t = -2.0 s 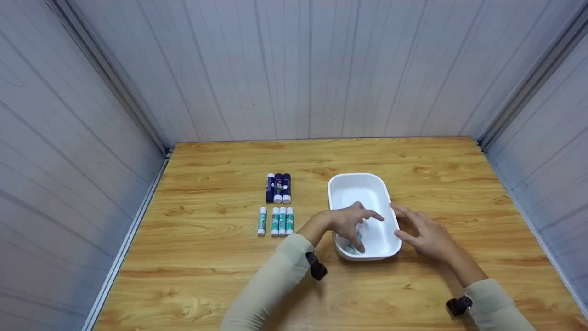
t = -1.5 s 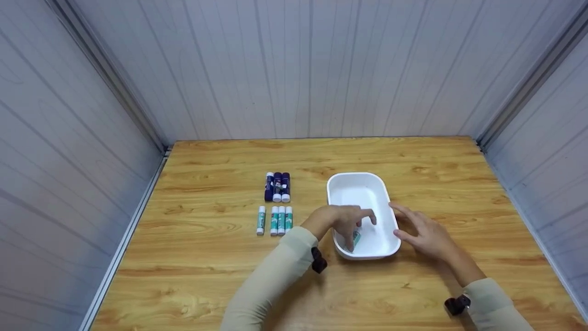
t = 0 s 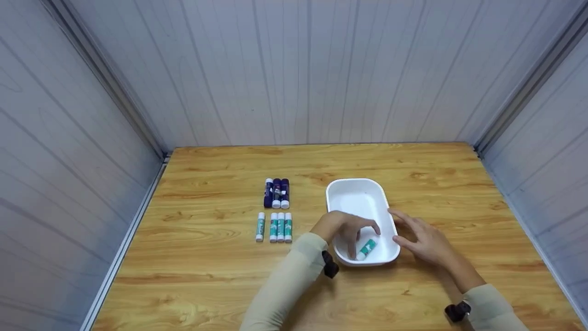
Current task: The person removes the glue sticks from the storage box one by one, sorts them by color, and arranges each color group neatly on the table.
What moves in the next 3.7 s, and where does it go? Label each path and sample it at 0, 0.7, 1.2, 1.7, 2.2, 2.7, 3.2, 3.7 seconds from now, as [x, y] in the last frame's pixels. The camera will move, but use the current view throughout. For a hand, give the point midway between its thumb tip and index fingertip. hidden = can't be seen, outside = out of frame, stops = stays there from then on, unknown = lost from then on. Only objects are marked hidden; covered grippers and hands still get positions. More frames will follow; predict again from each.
green and white glue stick: [367, 249] [375, 256] [373, 257] [375, 254] [375, 251] [370, 241] [366, 232] [358, 224]
left hand: [365, 244] [370, 251] [368, 254] [370, 252] [371, 248] [367, 238] [364, 231] [355, 223]

